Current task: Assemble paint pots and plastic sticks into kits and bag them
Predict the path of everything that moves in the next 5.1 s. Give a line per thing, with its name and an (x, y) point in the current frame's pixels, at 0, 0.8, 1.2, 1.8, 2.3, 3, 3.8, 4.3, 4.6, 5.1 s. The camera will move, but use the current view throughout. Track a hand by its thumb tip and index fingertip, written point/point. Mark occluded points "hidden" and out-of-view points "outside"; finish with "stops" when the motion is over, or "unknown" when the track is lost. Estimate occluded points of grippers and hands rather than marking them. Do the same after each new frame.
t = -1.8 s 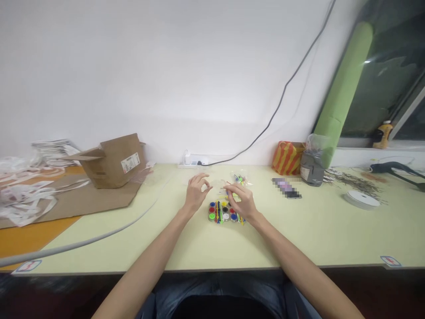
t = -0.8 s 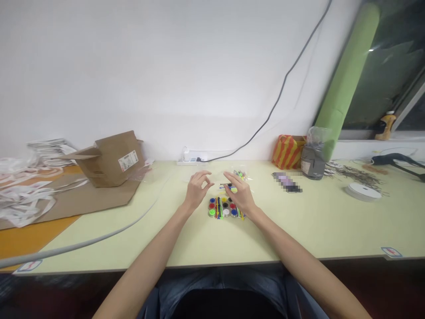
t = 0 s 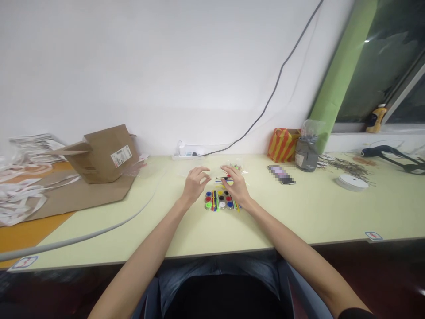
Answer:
clear plastic bag: (214, 178) (215, 177) (214, 177) (212, 176) (208, 172) (209, 171) (215, 179) (219, 183) (216, 183) (204, 174)
left hand: (210, 178)/(210, 181) (213, 181)/(209, 182) (209, 178)/(210, 179) (206, 176)/(206, 179) (209, 177)/(211, 178) (210, 179)/(218, 175) (199, 178)/(212, 171) (211, 187)/(226, 173) (213, 189)/(219, 169) (204, 180)/(202, 160)
right hand: (223, 179)/(218, 169) (226, 176)/(222, 172) (223, 180)/(219, 181) (220, 182)/(217, 184) (222, 176)/(213, 180) (221, 175)/(218, 181) (220, 185)/(210, 179) (211, 199)/(207, 195) (212, 199)/(208, 195) (246, 179)/(248, 181)

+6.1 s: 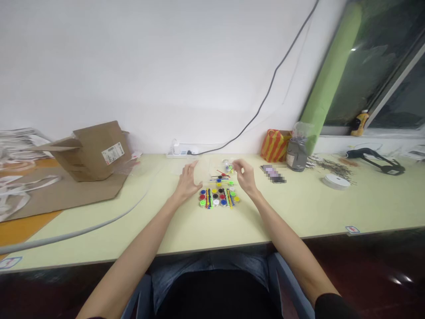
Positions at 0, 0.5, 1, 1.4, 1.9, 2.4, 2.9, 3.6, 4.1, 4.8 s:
clear plastic bag: (203, 171) (206, 171) (195, 169) (197, 171) (207, 174) (203, 174) (204, 173) (209, 175) (209, 174) (195, 163)
green round plastic pot: (230, 183) (230, 183) (230, 183) (233, 166) (206, 179) (199, 181) (198, 182) (203, 185) (202, 183) (195, 171)
yellow round plastic pot: (218, 185) (218, 185) (218, 185) (218, 185) (218, 185) (218, 185) (230, 167) (208, 180) (205, 182) (190, 171)
left hand: (201, 183)/(199, 162) (205, 180)/(198, 160) (196, 172)/(186, 160) (200, 180)/(194, 161) (207, 182)/(202, 162) (205, 181)/(201, 162) (204, 183)/(200, 163) (209, 186)/(208, 164) (207, 184)/(206, 163) (200, 170)/(200, 167)
right hand: (236, 165)/(231, 167) (221, 172)/(215, 163) (239, 184)/(237, 184) (239, 164)/(238, 164) (217, 175)/(215, 176) (227, 183)/(226, 184) (237, 167)/(232, 167) (218, 176)/(216, 176) (218, 178)/(215, 181) (232, 177)/(231, 179)

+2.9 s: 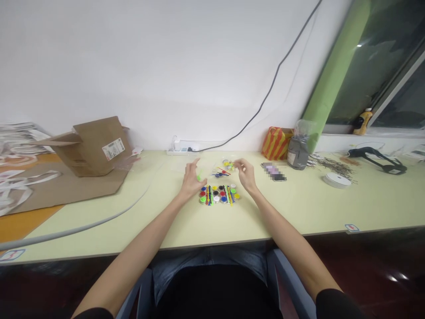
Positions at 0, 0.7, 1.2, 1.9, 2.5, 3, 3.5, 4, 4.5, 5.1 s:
clear plastic bag: (204, 170) (209, 172) (209, 170) (195, 160) (200, 163) (202, 165) (208, 166) (216, 177) (216, 184) (199, 160)
green round plastic pot: (199, 178) (203, 181) (202, 180) (195, 168) (199, 171) (200, 173) hidden hidden hidden hidden
yellow round plastic pot: (230, 164) (208, 176) (205, 178) (191, 168) (194, 171) (197, 173) (201, 175) (206, 181) (200, 175) (194, 169)
red stick with round pot: (223, 171) (223, 171) (223, 171) (223, 171) (224, 171) (225, 170) (234, 159) (229, 163) (213, 179) (197, 162)
left hand: (205, 180)/(201, 159) (209, 182)/(208, 161) (207, 181)/(207, 160) (200, 167)/(201, 164) (208, 177)/(204, 167) (208, 175)/(208, 169) (210, 180)/(212, 171) (212, 187)/(217, 176) (212, 191)/(219, 176) (205, 174)/(206, 161)
right hand: (238, 164)/(233, 164) (219, 173)/(216, 173) (218, 175)/(215, 178) (233, 174)/(231, 176) (227, 175)/(228, 179) (230, 170)/(230, 173) (246, 158)/(244, 162) (241, 158)/(239, 162) (224, 168)/(223, 172) (228, 176)/(229, 178)

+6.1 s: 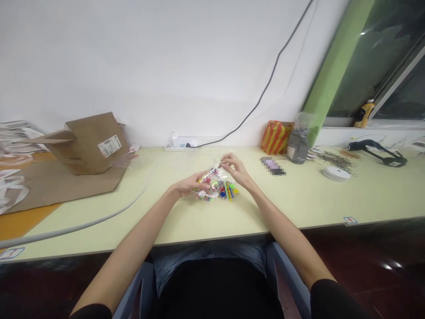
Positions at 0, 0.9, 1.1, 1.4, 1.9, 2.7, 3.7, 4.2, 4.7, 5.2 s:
clear plastic bag: (212, 181) (197, 162) (196, 161) (200, 164) (212, 177) (211, 177) (208, 179) (210, 176) (208, 179) (205, 179)
red stick with round pot: (206, 180) (195, 164) (194, 164) (198, 170) (204, 180) (204, 177) (202, 179) (201, 180) stops
black stick with round pot: (213, 172) (191, 158) (190, 159) hidden hidden hidden hidden hidden hidden hidden
blue stick with round pot: hidden (217, 174) (215, 173) (224, 153) (215, 165) (210, 169) (208, 173) (211, 174) (208, 176) (204, 175)
left hand: (210, 188)/(218, 177) (206, 173)/(203, 160) (206, 175)/(202, 161) (207, 179)/(206, 167) (210, 188)/(215, 177) (206, 166)/(211, 168) (200, 164)/(204, 159) (202, 163)/(203, 156) (200, 164)/(204, 161) (196, 163)/(195, 164)
right hand: (222, 165)/(219, 168) (217, 177)/(220, 177) (217, 175)/(220, 177) (228, 154)/(227, 156) (221, 158)/(219, 160) (217, 162)/(217, 168) (216, 164)/(212, 160) (219, 160)/(214, 160) (220, 160)/(216, 158) (217, 164)/(214, 166)

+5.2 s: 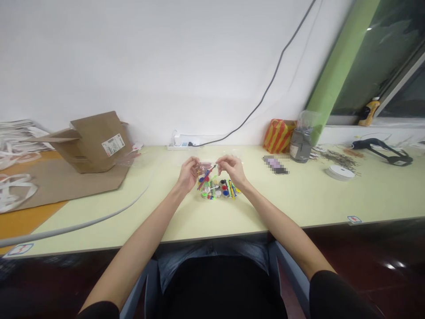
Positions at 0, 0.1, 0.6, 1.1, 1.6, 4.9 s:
clear plastic bag: (208, 177) (209, 177) (208, 178) (216, 169) (233, 156) (221, 159)
blue stick with round pot: (207, 174) (209, 174) (213, 173) (216, 171) hidden hidden
left hand: (199, 162)/(198, 162) (199, 160)/(199, 164) (206, 161)/(199, 157) (208, 162)/(207, 160) (202, 160)/(205, 160) (332, 232)/(330, 234)
right hand: (221, 163)/(218, 164) (222, 161)/(219, 161) (212, 166)/(215, 171) (227, 155)/(227, 161) (238, 151)/(239, 151) (260, 161)/(259, 153)

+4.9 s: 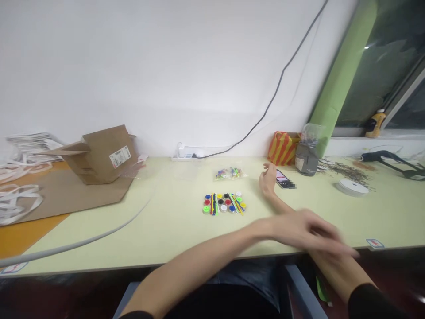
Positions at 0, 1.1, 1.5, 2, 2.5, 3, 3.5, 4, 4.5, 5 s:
white round plastic pot: (238, 193) (225, 177) (222, 184) (218, 184) (219, 186) stops
white plastic stick: hidden hidden hidden (235, 201) (235, 201) (235, 201) (235, 201) (235, 201) (235, 201) (230, 185)
left hand: (354, 261)/(351, 264) (227, 189)/(225, 177) (223, 187)/(225, 182) (219, 187)/(219, 183) (220, 189)/(220, 185) (220, 189)/(219, 186) (220, 190)/(219, 186) (220, 191)/(219, 189) (221, 192)/(219, 189) (221, 191)/(223, 183)
right hand: (266, 174)/(264, 165) (226, 176)/(229, 179) (224, 183)/(225, 182) (235, 194)/(237, 195) (240, 200)/(239, 200) (239, 200)/(237, 201) (240, 198)/(237, 200) (238, 199)/(236, 200) (234, 201)/(234, 203) (233, 188)/(235, 189)

